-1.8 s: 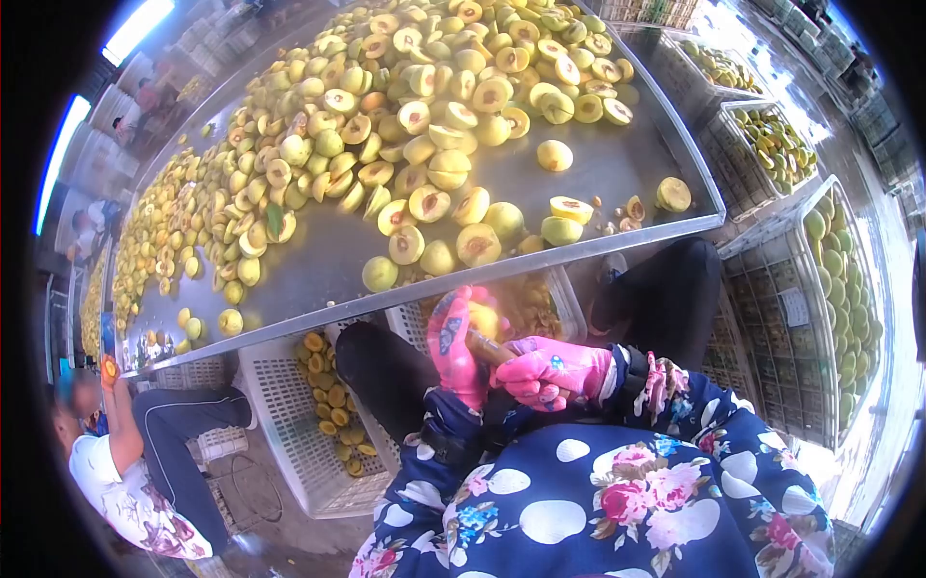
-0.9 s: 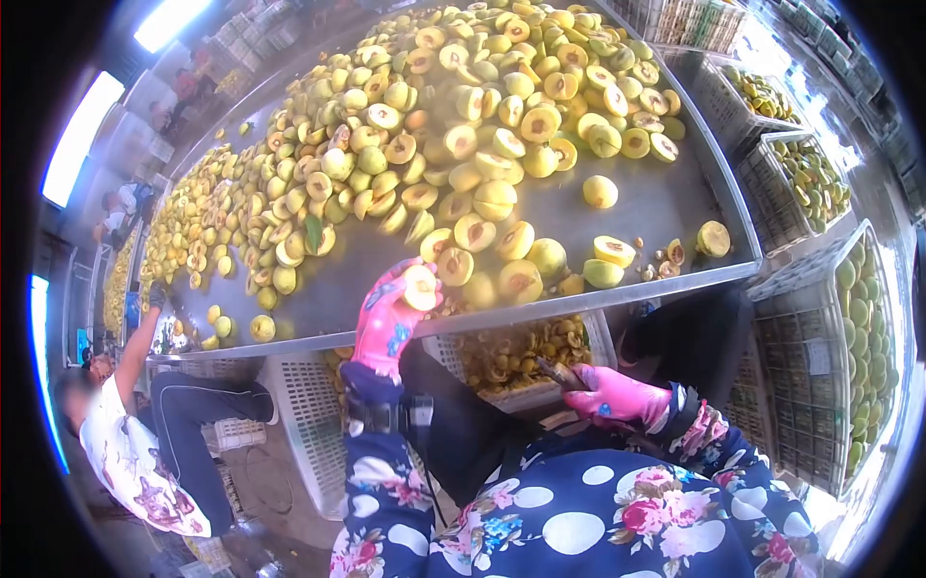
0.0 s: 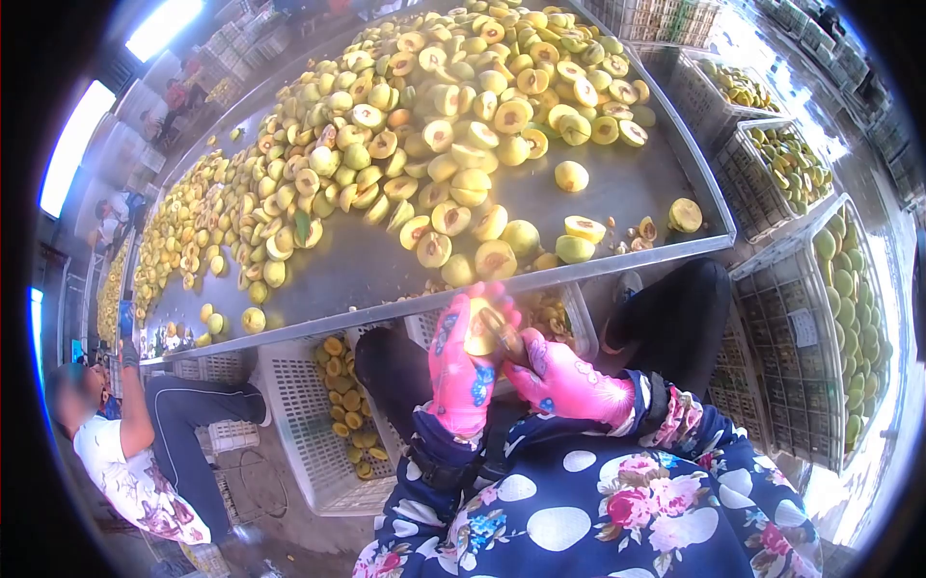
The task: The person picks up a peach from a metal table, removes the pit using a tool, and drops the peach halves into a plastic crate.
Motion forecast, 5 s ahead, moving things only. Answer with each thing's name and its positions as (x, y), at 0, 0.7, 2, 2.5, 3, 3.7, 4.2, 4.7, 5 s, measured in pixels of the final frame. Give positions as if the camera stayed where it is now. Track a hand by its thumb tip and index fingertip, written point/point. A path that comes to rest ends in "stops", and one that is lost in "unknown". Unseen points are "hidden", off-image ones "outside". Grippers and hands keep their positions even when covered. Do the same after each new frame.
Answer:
wooden-handled pitting tool: (509, 340) (510, 342) hidden (541, 324) (505, 319) (506, 334) (502, 346) (499, 350) (492, 346)
yellow peach half: (433, 249) (433, 249) (433, 249) (429, 247) (465, 306) (491, 316) (490, 328) (488, 332) (482, 328)
left hand: (457, 302)/(478, 288) (477, 307)/(492, 301) (334, 305)/(319, 306) (426, 239)/(427, 231) (432, 278)/(465, 270) (470, 288)/(486, 289) (472, 294)/(482, 294) (474, 299)/(481, 302) (467, 299)/(475, 301)
right hand: (510, 371)/(512, 354) (523, 371)/(511, 320) (537, 374)/(548, 363) (542, 346)/(550, 344) (507, 348)/(515, 325) (524, 366)/(524, 351) (513, 361)/(517, 353) (506, 365)/(494, 367) (500, 373)/(497, 376)

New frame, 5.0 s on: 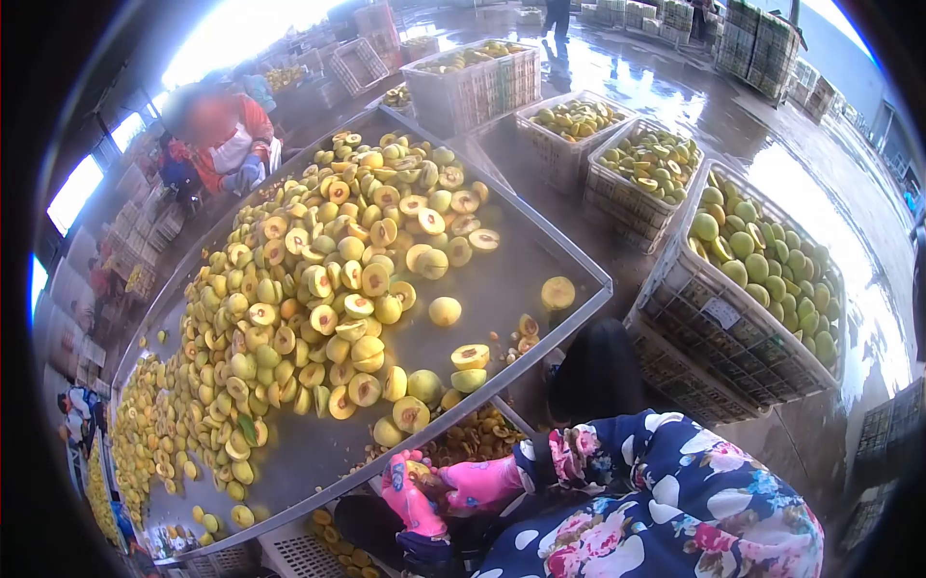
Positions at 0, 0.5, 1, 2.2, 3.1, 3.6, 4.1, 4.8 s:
wooden-handled pitting tool: (433, 484) (444, 491) (415, 506) (424, 468) (442, 474) (429, 484) (496, 481) (444, 456)
yellow peach half: (418, 474) (431, 479) (393, 496) hidden hidden hidden hidden hidden
yellow peach half: (363, 389) (363, 389) (363, 389) (370, 468) (420, 472) (415, 470) hidden hidden
yellow peach half: (342, 402) (342, 402) (342, 402) (342, 402) (342, 402) (342, 402) (342, 402) (334, 421)
left hand: (395, 457)/(404, 455) (414, 462)/(424, 460) (360, 485)/(370, 476) (343, 458)/(365, 439) (401, 454)/(408, 444) (396, 461)/(408, 448) (281, 485)/(267, 479) (324, 426)/(327, 414)
right hand: (449, 502)/(448, 505) (462, 509)/(472, 508) (439, 525)/(455, 522) (434, 488)/(433, 475) (453, 492)/(448, 474) (447, 496)/(466, 502) (516, 485)/(514, 478) (455, 475)/(458, 471)

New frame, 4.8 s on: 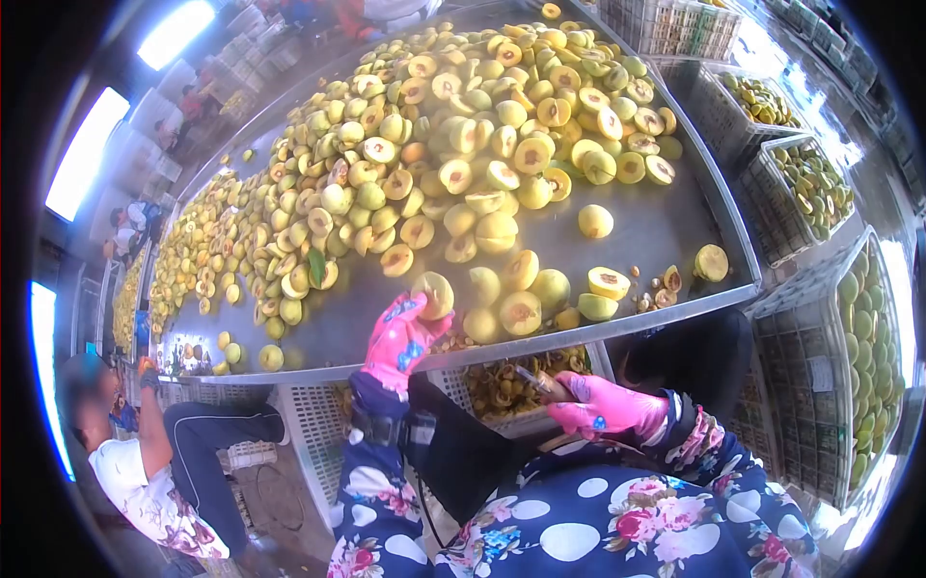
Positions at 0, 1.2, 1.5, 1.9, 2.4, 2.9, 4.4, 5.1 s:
wooden-handled pitting tool: (547, 386) (532, 400) (536, 405) (535, 404) (531, 392) (517, 381) (528, 413) (500, 421)
yellow peach half: (433, 296) (496, 392) (497, 392) (501, 393) (517, 385) (502, 375) (514, 407) (489, 388)
left hand: (418, 298)/(424, 285) (476, 374)/(498, 349) (476, 376)/(502, 351) (470, 376)/(500, 351) (499, 364)/(508, 354) (482, 356)/(485, 344) (516, 386)/(522, 383) (472, 369)/(478, 356)
right hand: (552, 413)/(552, 406) (533, 432)/(538, 405) (536, 433)/(544, 408) (532, 432)/(541, 410) (547, 414)/(535, 397) (533, 388)/(519, 376) (535, 440)/(551, 442) (503, 443)/(526, 450)

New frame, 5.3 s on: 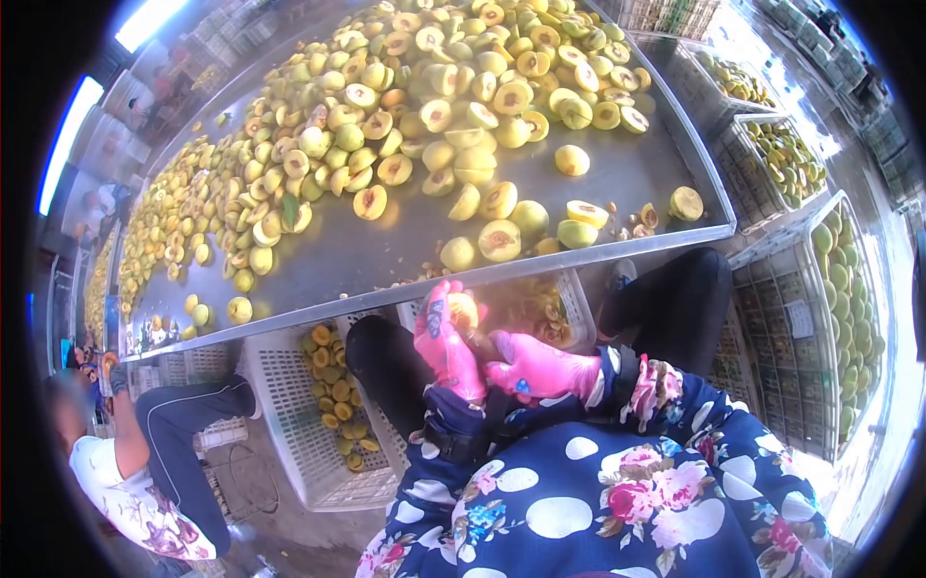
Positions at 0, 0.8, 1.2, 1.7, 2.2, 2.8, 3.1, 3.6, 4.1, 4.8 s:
wooden-handled pitting tool: (483, 345) hidden hidden (538, 323) (529, 324) (518, 330) (518, 332) (516, 344) (545, 346) (575, 307)
yellow peach half: (460, 312) (325, 342) hidden hidden hidden hidden hidden hidden hidden hidden
yellow peach half: (457, 253) (457, 253) (490, 243) (469, 291) (495, 309) (500, 317) (502, 310) (498, 313) hidden hidden
left hand: (441, 293)/(445, 284) (330, 331)/(311, 328) (481, 247)/(468, 230) (430, 263)/(485, 257) (463, 279)/(513, 278) (485, 284)/(510, 290) (483, 286)/(496, 284) (469, 290)/(493, 286) (426, 261)/(405, 245) (492, 248)/(503, 225)
right hand: (485, 369)/(495, 371) (549, 371)/(550, 364) (563, 360)/(571, 347) (547, 355)/(543, 348) (540, 357)/(539, 338) (536, 357)/(531, 338) (531, 353)/(529, 340) (540, 370)/(537, 388) (551, 365)/(558, 351) (576, 337)/(570, 327)

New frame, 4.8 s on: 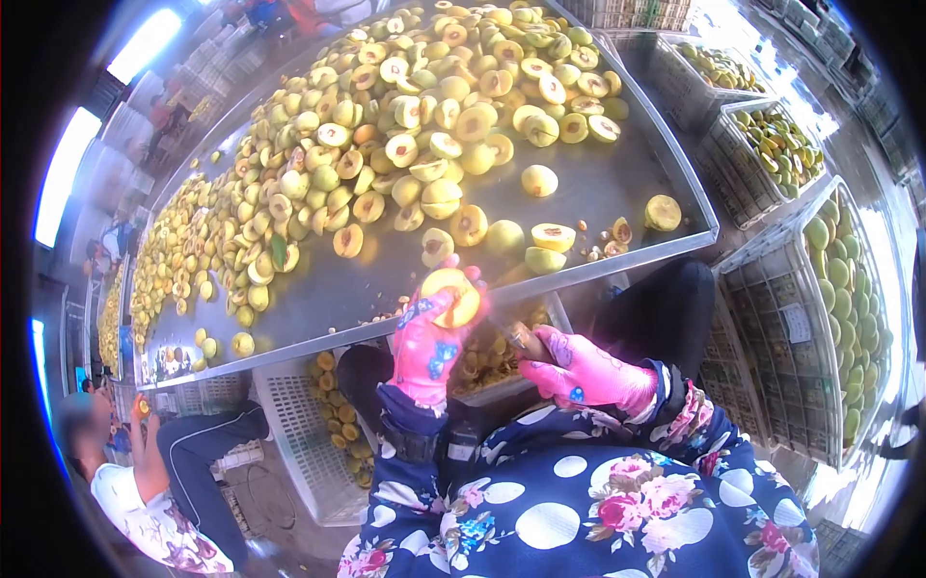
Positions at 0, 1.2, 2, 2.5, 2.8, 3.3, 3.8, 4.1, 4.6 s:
wooden-handled pitting tool: (527, 341) (502, 348) (498, 358) (494, 363) (502, 364) (497, 362) (519, 361) (546, 295) (495, 300)
yellow peach half: (451, 298) (483, 327) (490, 333) (486, 336) (493, 343) (385, 363) hidden hidden hidden
yellow peach half: (437, 247) (437, 247) (437, 247) (437, 247) (437, 247) (437, 247) (433, 244) (469, 265) (457, 303)
left hand: (441, 291)/(455, 264) (467, 306)/(483, 301) (475, 316)/(494, 316) (468, 316)/(487, 314) (480, 322)/(498, 324) (349, 346)/(370, 329) (448, 242)/(428, 227) (476, 271)/(457, 247) (426, 286)/(462, 266)
right hand: (526, 371)/(525, 360) (513, 372)/(513, 365) (504, 384)/(529, 398) (502, 386)/(513, 397) (508, 387)/(524, 397) (506, 388)/(516, 396) (521, 385)/(531, 387) (534, 314)/(533, 310) (480, 308)/(467, 307)

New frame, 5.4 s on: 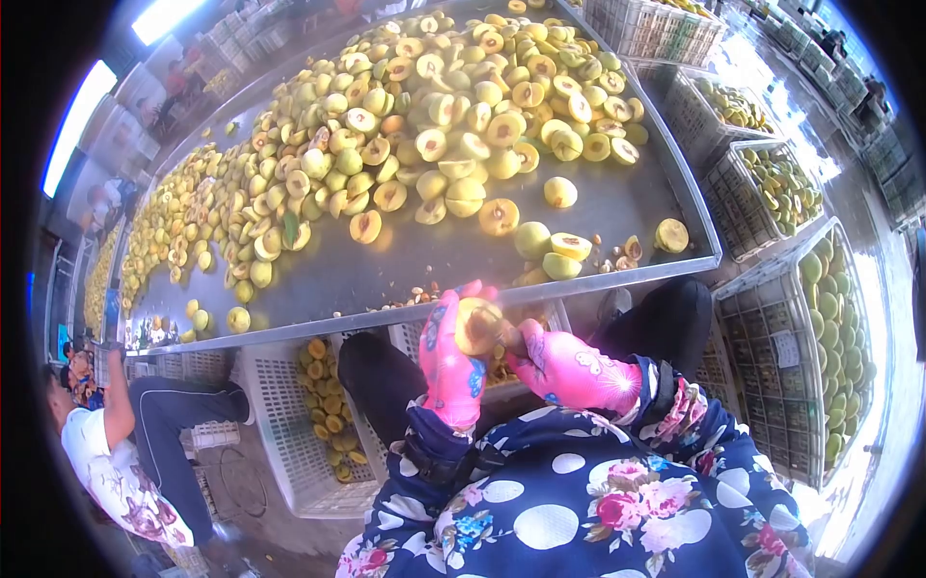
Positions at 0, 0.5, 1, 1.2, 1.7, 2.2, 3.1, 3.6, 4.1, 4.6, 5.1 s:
wooden-handled pitting tool: (508, 334) (500, 346) (489, 358) (488, 356) (480, 366) (478, 367) (465, 365) (476, 369) (482, 370) (478, 370) (471, 365)
yellow peach half: (477, 327) (482, 333) (477, 339) (478, 343) (473, 350) (465, 354) (456, 349) (464, 352) (472, 355) (473, 352) (465, 348)
left hand: (442, 296)/(472, 288) (467, 302)/(481, 303) (462, 310)/(465, 309) (463, 317)/(466, 316) (459, 325)/(460, 322) (447, 332)/(454, 328) (439, 332)/(449, 330) (450, 336)/(459, 334) (465, 341)/(472, 339) (465, 334)/(473, 331) (449, 332)/(460, 330)
right hand: (515, 365)/(525, 352) (513, 370)/(518, 359) (499, 375)/(505, 360) (502, 379)/(506, 365) (494, 391)/(494, 384) (487, 389)/(486, 388) (465, 387)/(471, 393) (479, 390)/(486, 393) (488, 392)/(497, 395) (488, 389)/(501, 397) (475, 389)/(492, 396)

